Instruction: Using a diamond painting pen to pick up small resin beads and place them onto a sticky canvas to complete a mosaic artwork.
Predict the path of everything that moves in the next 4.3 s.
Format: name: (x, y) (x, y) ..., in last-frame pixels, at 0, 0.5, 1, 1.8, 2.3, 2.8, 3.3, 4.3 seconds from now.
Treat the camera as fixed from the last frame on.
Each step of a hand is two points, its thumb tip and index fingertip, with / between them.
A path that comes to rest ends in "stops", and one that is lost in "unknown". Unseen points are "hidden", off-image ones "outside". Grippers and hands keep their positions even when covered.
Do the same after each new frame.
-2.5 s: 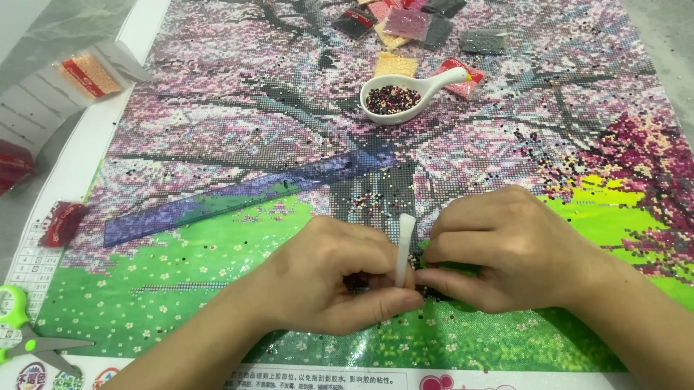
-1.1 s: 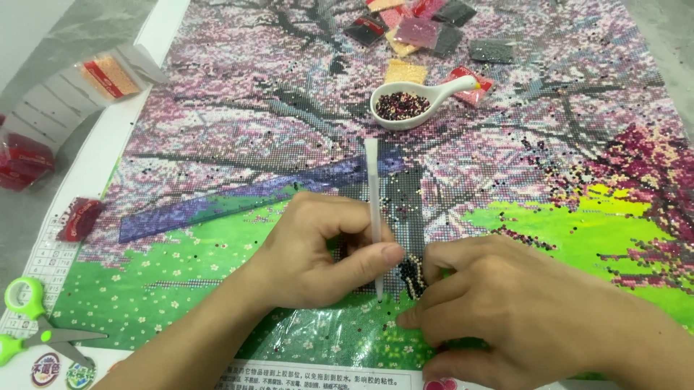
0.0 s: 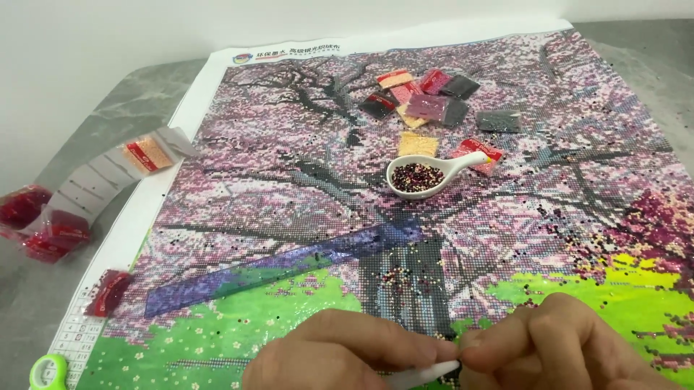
translucent white diamond painting pen: (418, 376) (312, 368) (347, 357) (346, 342) (337, 341) (348, 336) (359, 338) outside
left hand: (401, 380)/outside outside/(372, 370) (423, 380)/(410, 375) (410, 386)/(397, 361) (409, 389)/(391, 362) (402, 381)/(387, 352) (413, 382)/(397, 354) outside
right hand: (594, 385)/outside outside outside outside outside outside outside (491, 342)/(517, 344)

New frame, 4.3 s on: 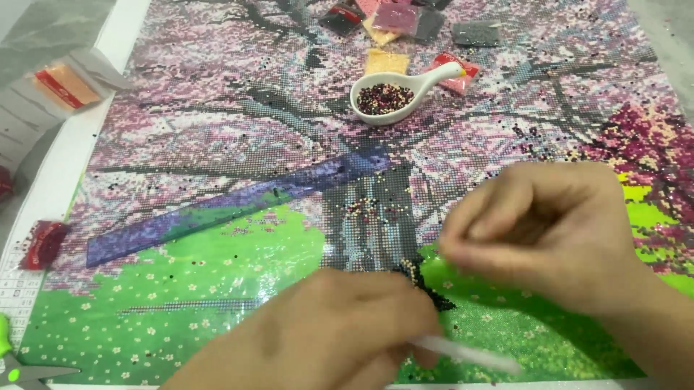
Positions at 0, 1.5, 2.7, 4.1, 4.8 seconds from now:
translucent white diamond painting pen: (455, 350) (393, 215) (387, 231) hidden hidden
left hand: (411, 346)/(428, 359) (373, 247)/(354, 244) (382, 221)/(392, 211) (468, 372)/(453, 352) (456, 299)/(482, 387)
right hand: (452, 254)/(479, 254) (446, 203)/(445, 217) (411, 212)/(423, 198) (483, 374)/(538, 344) unknown

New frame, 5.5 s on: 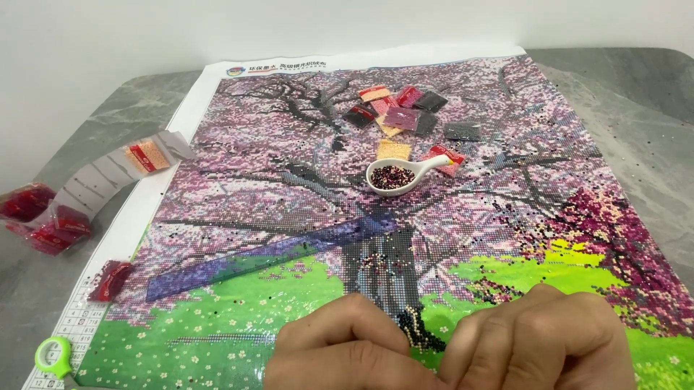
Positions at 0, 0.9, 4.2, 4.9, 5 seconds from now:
left hand: (443, 345)/(444, 386) (436, 370)/(452, 369) (416, 381)/outside (304, 238)/(356, 250) (281, 224)/(356, 246)
right hand: outside outside outside (421, 338)/(436, 344) (423, 329)/(433, 335)

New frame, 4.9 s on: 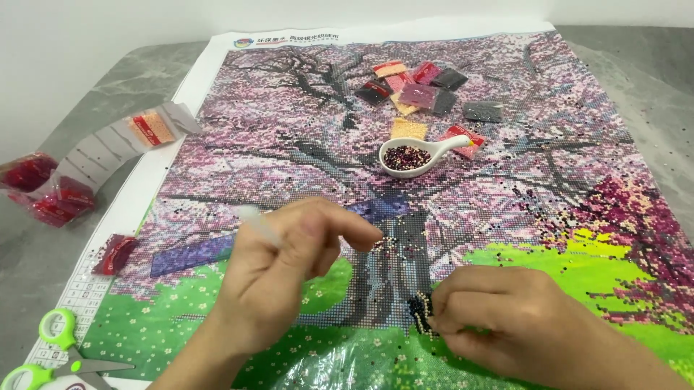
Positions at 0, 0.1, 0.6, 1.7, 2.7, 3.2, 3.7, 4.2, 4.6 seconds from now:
translucent white diamond painting pen: (280, 241) (277, 235) (322, 226) (345, 231) (344, 239) (345, 246) (351, 256) stops
left hand: (316, 218)/(370, 234) (291, 201)/(369, 229) (364, 245)/(369, 239) (365, 268)/(361, 267) (368, 276)/(362, 277) (368, 284)/(360, 282) (370, 288)/(364, 285) stops
right hand: (435, 328)/(451, 335) (436, 318)/(447, 325) (476, 251)/(481, 255) (455, 278)/(452, 276) (467, 314)/(451, 304) (474, 312)/(469, 315) (471, 287)/(467, 285) stops

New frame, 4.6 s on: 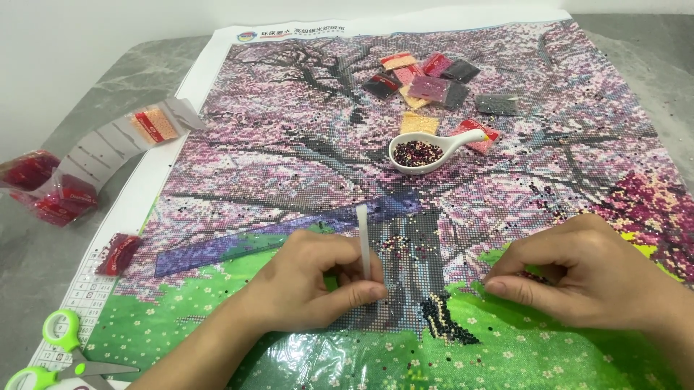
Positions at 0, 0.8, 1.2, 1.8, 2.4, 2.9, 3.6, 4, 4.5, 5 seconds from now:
translucent white diamond painting pen: (365, 255) (343, 272) (354, 288) (393, 265) (368, 240) (372, 245) (376, 248) (381, 258) (372, 256) (373, 244)
left hand: (385, 293)/(378, 288) (392, 326)/(383, 304) (403, 353)/(398, 327) (430, 309)/(414, 304) (409, 278)/(397, 279) (411, 282)/(398, 283) (417, 292)/(402, 293) (419, 301)/(406, 301) (419, 309)/(409, 296) (414, 285)/(405, 282)
right hand: (491, 291)/(490, 290) (450, 362)/(486, 344) (491, 372)/(513, 361) (519, 230)/(532, 228) (440, 375)/(441, 344) (437, 382)/(463, 356) outside (452, 362)/(467, 353) (461, 309)/(464, 287) (438, 359)/(442, 335)

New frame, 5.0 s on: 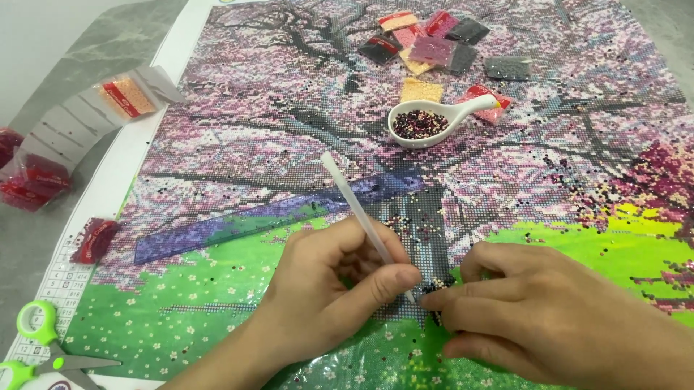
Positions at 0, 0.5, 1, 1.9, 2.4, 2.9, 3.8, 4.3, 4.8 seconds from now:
translucent white diamond painting pen: (368, 227) (371, 230) (374, 229) (374, 231) (374, 231) (369, 231) (376, 235) (453, 257) (425, 243)
left hand: (414, 274)/(404, 270) (416, 277)/(407, 272) (421, 279)/(409, 276) (420, 277)/(409, 274) (419, 279)/(407, 275) (418, 280)/(406, 276) (425, 285)/(413, 282) (491, 306)/(478, 292) (475, 293)/(463, 289)
right hand: (440, 352)/(445, 325) (437, 355)/(439, 323) (455, 337)/(462, 309) (432, 367)/(461, 345) (439, 389)/(454, 362) (517, 246)/(499, 253) (504, 370)/(492, 323) (501, 368)/(519, 330) (501, 378)/(531, 344)

